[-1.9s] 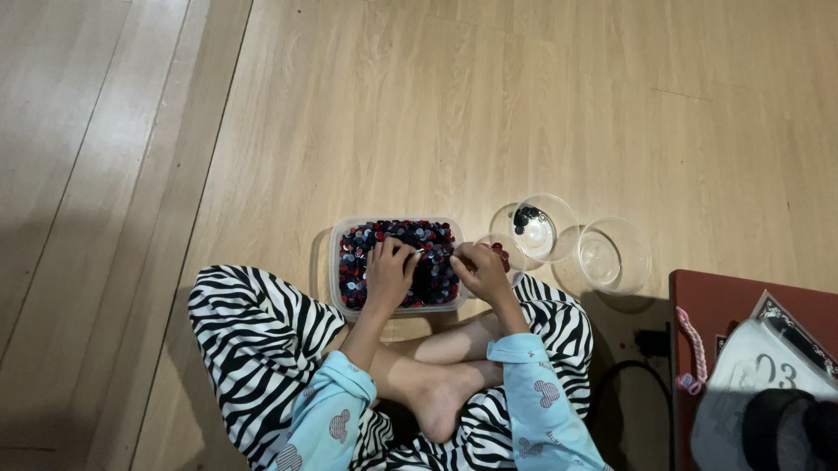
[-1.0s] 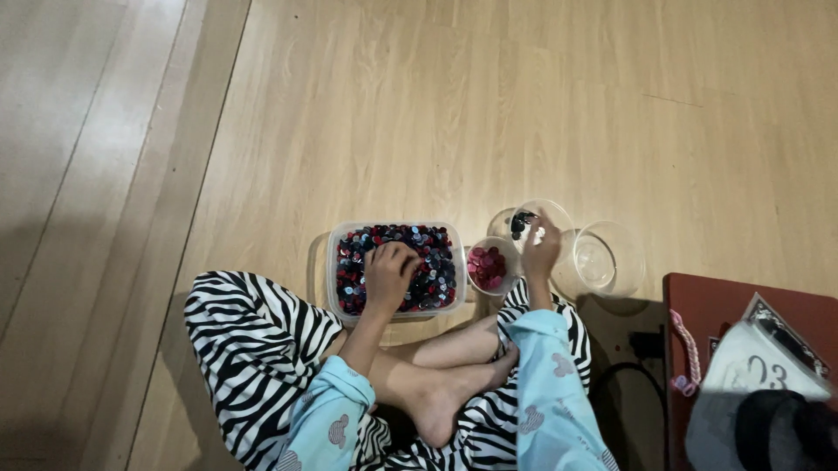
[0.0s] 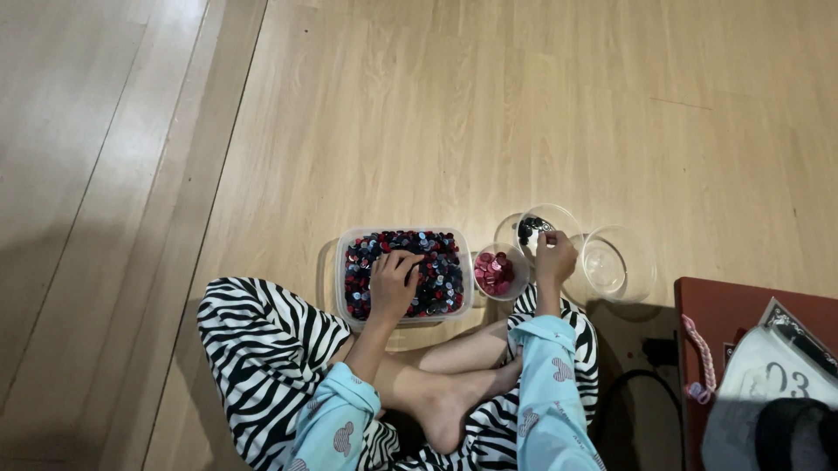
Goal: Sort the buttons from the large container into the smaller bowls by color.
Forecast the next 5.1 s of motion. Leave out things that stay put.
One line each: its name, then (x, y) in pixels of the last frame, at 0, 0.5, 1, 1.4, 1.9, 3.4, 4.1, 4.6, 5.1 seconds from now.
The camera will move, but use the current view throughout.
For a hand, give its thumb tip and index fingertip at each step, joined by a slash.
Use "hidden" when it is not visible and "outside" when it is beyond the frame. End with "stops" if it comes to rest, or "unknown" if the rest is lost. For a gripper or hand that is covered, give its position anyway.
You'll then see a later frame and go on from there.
left hand: (415, 266)/(420, 260) (420, 272)/(416, 260) (381, 265)/(385, 254) (387, 263)/(385, 254) (389, 264)/(386, 252) (399, 267)/(394, 260) (409, 269)/(407, 257) (414, 269)/(407, 262) (420, 262)/(410, 261)
right hand: (540, 237)/(544, 236) (472, 249)/(474, 241) (440, 261)/(437, 252) (436, 271)/(434, 258) (432, 273)/(433, 268) (541, 235)/(555, 221) (442, 263)/(443, 254) stops

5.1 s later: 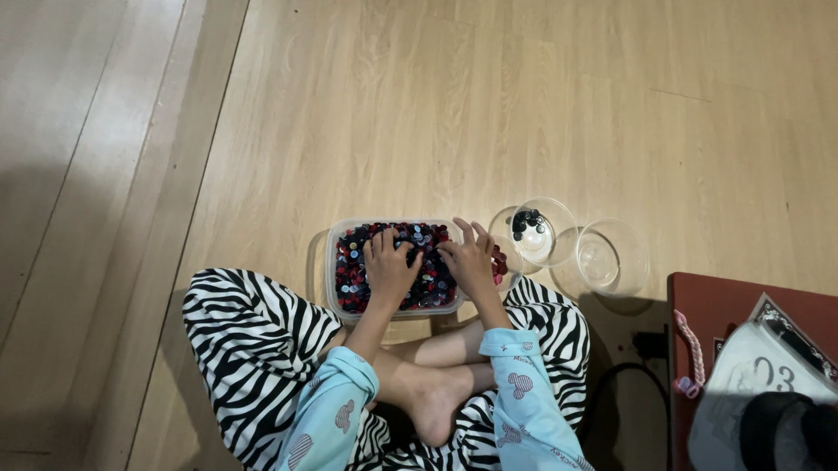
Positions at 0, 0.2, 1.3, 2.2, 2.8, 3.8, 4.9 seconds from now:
left hand: (419, 253)/(408, 252) (416, 251)/(408, 251) (407, 255)/(394, 254) (387, 253)/(380, 243) (393, 259)/(385, 244) (381, 243)/(377, 253) (391, 253)/(381, 239)
right hand: (438, 252)/(442, 249) (439, 253)/(442, 248) (483, 237)/(481, 231) (449, 244)/(444, 235) (410, 270)/(409, 261) (530, 230)/(535, 224) (531, 232)/(533, 224)

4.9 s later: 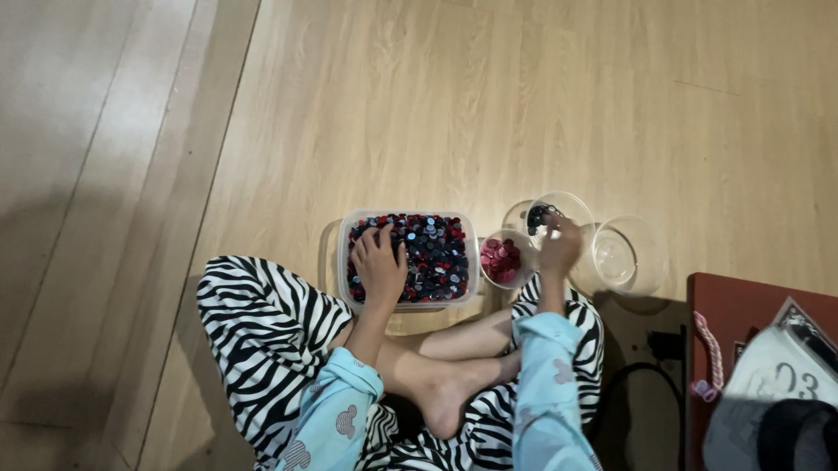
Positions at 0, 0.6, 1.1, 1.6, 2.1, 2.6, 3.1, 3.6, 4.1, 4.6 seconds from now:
left hand: (401, 243)/(391, 229) (390, 249)/(387, 238) (403, 245)/(396, 245) (395, 236)/(397, 248) (410, 255)/(403, 247) (409, 244)/(408, 248) (385, 229)/(394, 252) (413, 275)/(383, 242) (412, 271)/(404, 239) (406, 253)/(393, 235)
right hand: (543, 226)/(546, 217) (509, 223)/(509, 217) (468, 236)/(457, 226) (457, 243)/(445, 235) (445, 248)/(435, 240) (445, 249)/(437, 241) (445, 249)/(436, 239) (409, 271)/(435, 232) (418, 263)/(422, 238) (448, 245)/(437, 235)

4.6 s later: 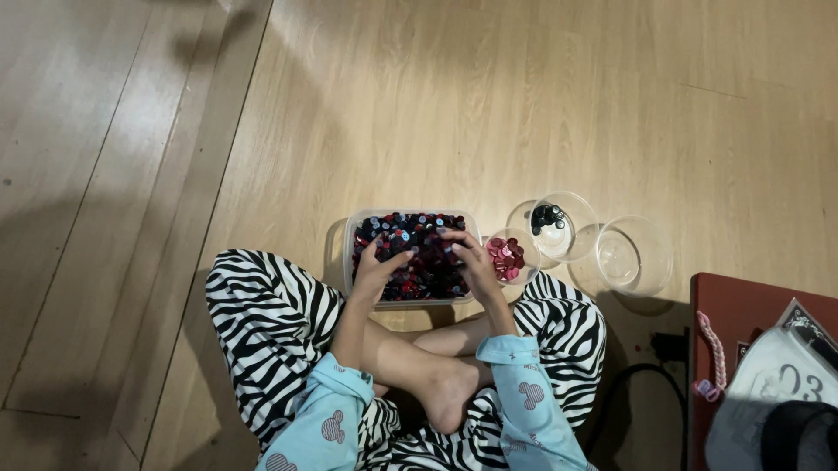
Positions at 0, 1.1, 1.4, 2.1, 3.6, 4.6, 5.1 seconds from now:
left hand: (409, 253)/(396, 236) (392, 248)/(398, 236) (376, 247)/(377, 222) (404, 269)/(400, 263) (400, 261)/(402, 248) (355, 281)/(348, 278) (380, 254)/(367, 259)
right hand: (451, 246)/(440, 237) (449, 245)/(438, 230) (436, 242)/(437, 238) (561, 225)/(563, 223) (528, 220)/(541, 224) (435, 287)/(442, 280) (540, 236)/(545, 232)

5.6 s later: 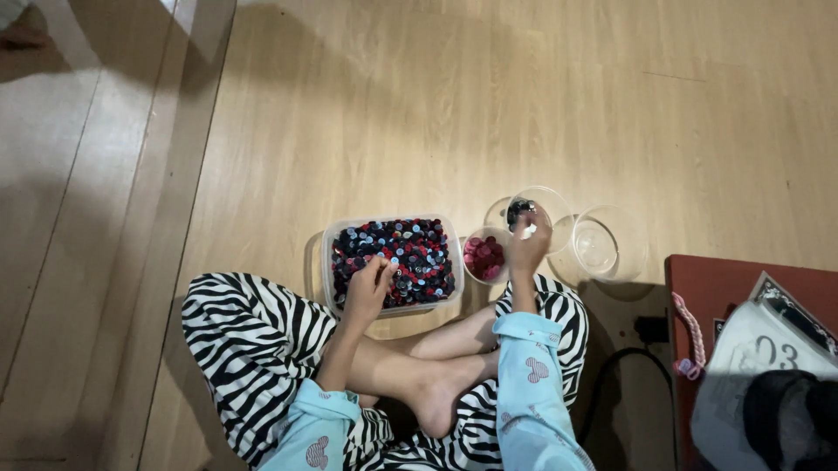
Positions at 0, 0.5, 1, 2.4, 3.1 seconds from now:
left hand: (393, 266)/(393, 275) (392, 270)/(398, 244) (369, 247)/(369, 240) (420, 296)/(414, 286) (384, 246)/(394, 239)
right hand: (521, 219)/(524, 211) (402, 272)/(402, 263) (532, 209)/(534, 202) (532, 220)/(533, 211) (462, 241)/(456, 229)

